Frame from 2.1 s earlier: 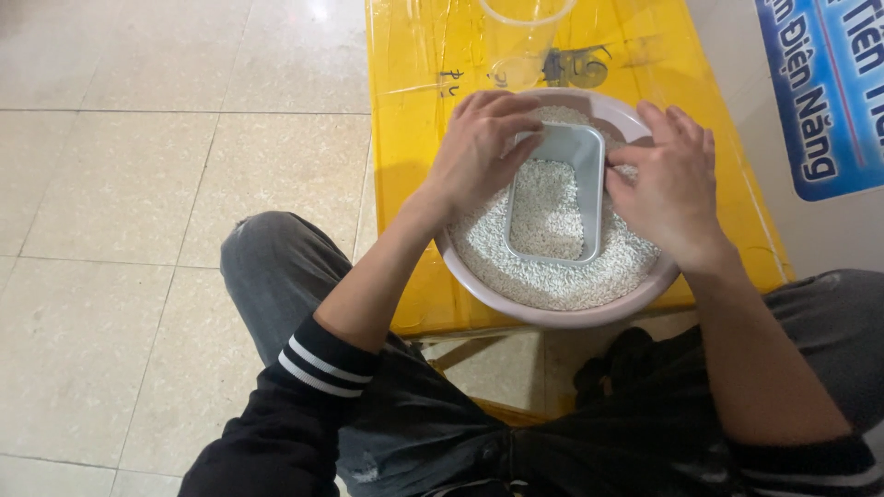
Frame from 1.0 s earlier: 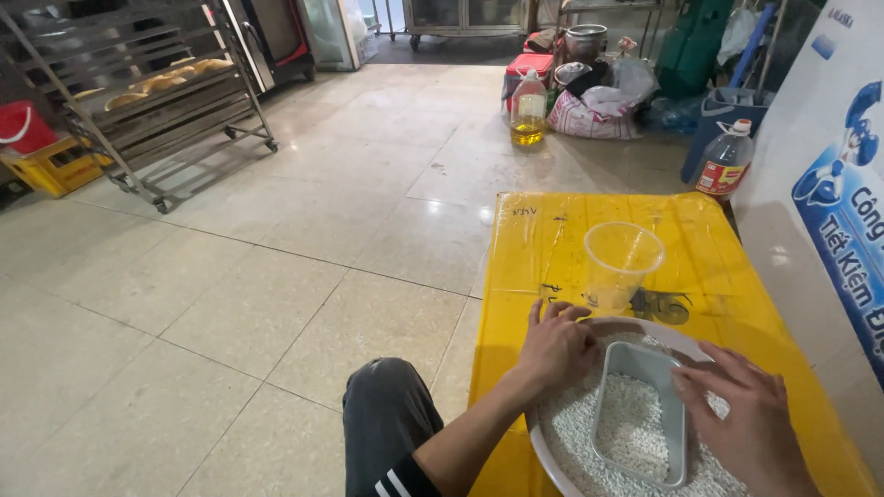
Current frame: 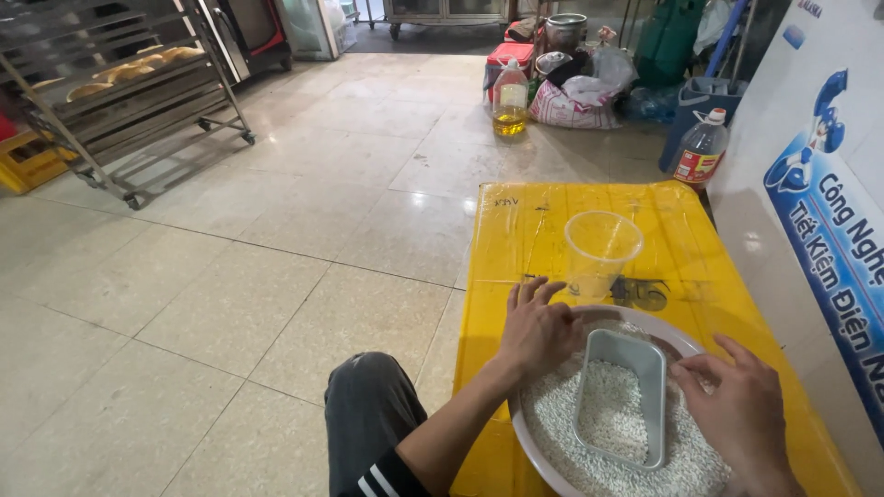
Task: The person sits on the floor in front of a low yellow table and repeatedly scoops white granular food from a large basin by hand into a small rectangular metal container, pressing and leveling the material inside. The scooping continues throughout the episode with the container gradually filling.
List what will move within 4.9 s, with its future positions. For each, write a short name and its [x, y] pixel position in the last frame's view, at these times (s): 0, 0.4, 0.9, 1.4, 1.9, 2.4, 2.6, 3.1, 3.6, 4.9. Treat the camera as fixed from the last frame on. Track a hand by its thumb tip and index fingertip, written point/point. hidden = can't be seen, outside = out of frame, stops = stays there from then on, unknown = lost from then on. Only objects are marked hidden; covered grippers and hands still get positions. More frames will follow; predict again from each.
left hand: [587, 325]/[575, 330] [589, 342]/[577, 350] [590, 327]/[586, 323] [592, 330]/[595, 317] [586, 347]/[577, 353] [584, 336]/[575, 333] [586, 326]/[575, 325] [604, 358]/[607, 353] [581, 345]/[570, 355] [586, 336]/[587, 325]
right hand: [671, 373]/[678, 365] [654, 378]/[653, 358] [673, 369]/[684, 355] [665, 388]/[670, 370] [668, 376]/[679, 368] [658, 371]/[664, 363] [665, 369]/[671, 352] [662, 388]/[664, 373] [663, 367]/[670, 363] [665, 383]/[670, 368]

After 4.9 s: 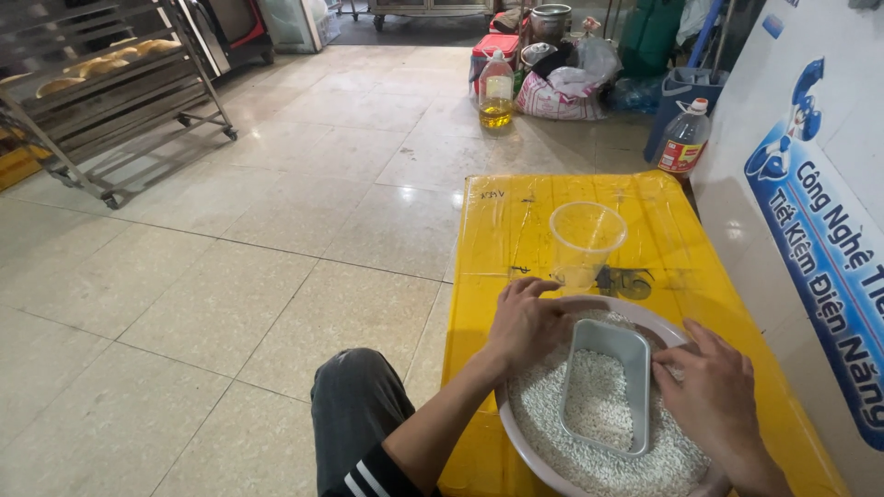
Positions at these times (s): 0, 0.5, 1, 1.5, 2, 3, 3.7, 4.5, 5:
left hand: [574, 326]/[574, 315] [569, 332]/[566, 332] [585, 342]/[586, 335] [579, 322]/[579, 311] [567, 334]/[564, 336] [585, 339]/[585, 334] [567, 336]/[562, 341] [573, 317]/[569, 316] [583, 330]/[587, 320]
right hand: [651, 370]/[656, 355] [636, 368]/[635, 351] [653, 369]/[655, 352] [651, 375]/[652, 357] [632, 368]/[634, 357] [647, 377]/[649, 362] [633, 367]/[628, 348] [657, 358]/[662, 342] [648, 376]/[648, 359]

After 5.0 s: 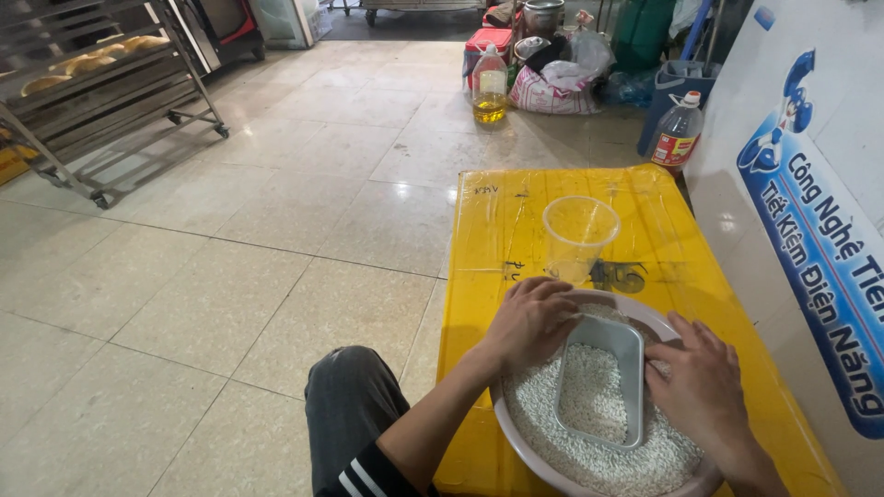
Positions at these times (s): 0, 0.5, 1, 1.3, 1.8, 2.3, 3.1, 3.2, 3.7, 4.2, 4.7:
left hand: [579, 323]/[582, 314] [563, 330]/[556, 336] [560, 321]/[558, 317] [572, 317]/[567, 315] [582, 332]/[586, 327] [559, 333]/[553, 339] [576, 317]/[567, 316] [585, 333]/[580, 330] [569, 316]/[569, 305] [561, 325]/[556, 329] [573, 321]/[570, 314]
right hand: [643, 369]/[644, 351] [652, 353]/[663, 347] [629, 355]/[628, 337] [655, 344]/[667, 329] [641, 370]/[641, 356] [637, 352]/[640, 343] [649, 353]/[656, 339] [647, 360]/[648, 346] [646, 360]/[653, 352] [630, 355]/[630, 338] [649, 358]/[651, 340]

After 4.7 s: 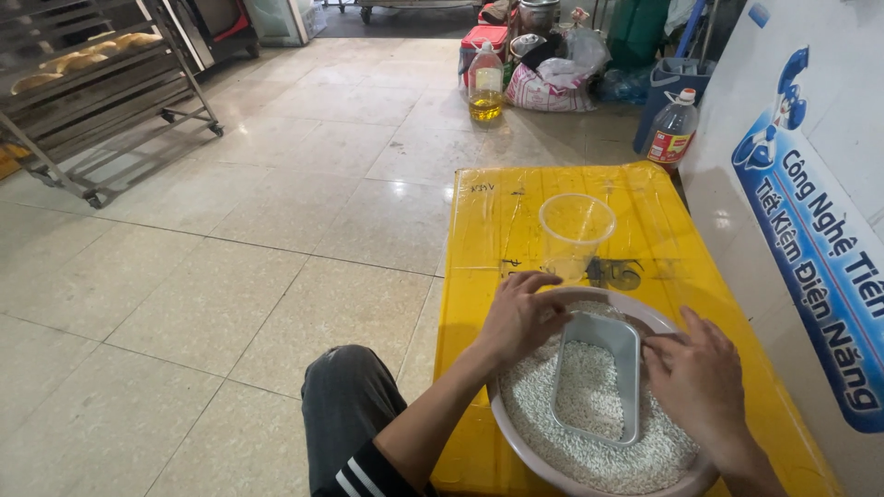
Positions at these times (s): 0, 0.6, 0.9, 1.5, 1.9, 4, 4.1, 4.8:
left hand: [571, 318]/[568, 311] [564, 312]/[556, 309] [559, 326]/[555, 330] [575, 326]/[575, 319] [581, 343]/[585, 338] [551, 321]/[552, 320] [579, 340]/[580, 338] [603, 332]/[598, 328]
right hand: [646, 354]/[648, 337] [645, 357]/[653, 345] [650, 346]/[659, 333] [646, 343]/[652, 332] [643, 366]/[640, 352] [653, 335]/[657, 339] [679, 367]/[689, 358] [660, 354]/[660, 342]

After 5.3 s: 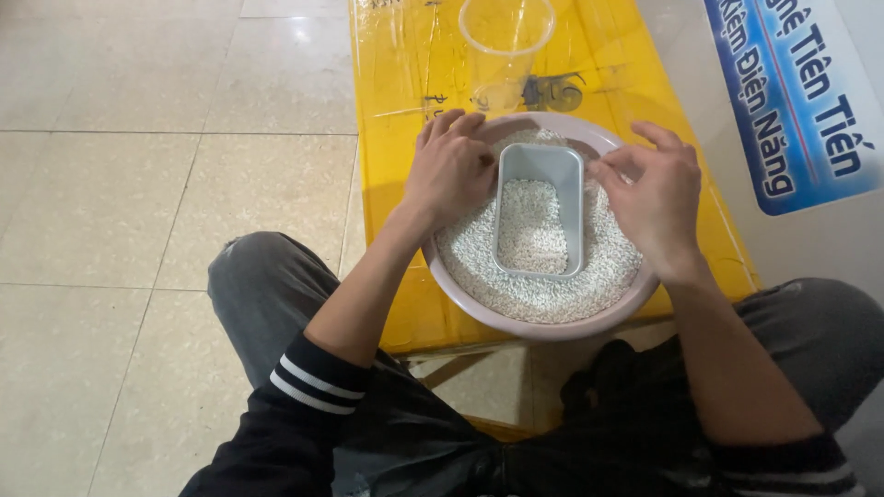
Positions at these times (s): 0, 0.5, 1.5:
left hand: [498, 171]/[494, 164] [492, 160]/[487, 153] [498, 130]/[489, 142]
right hand: [599, 166]/[605, 161] [586, 161]/[587, 157] [583, 181]/[586, 175]

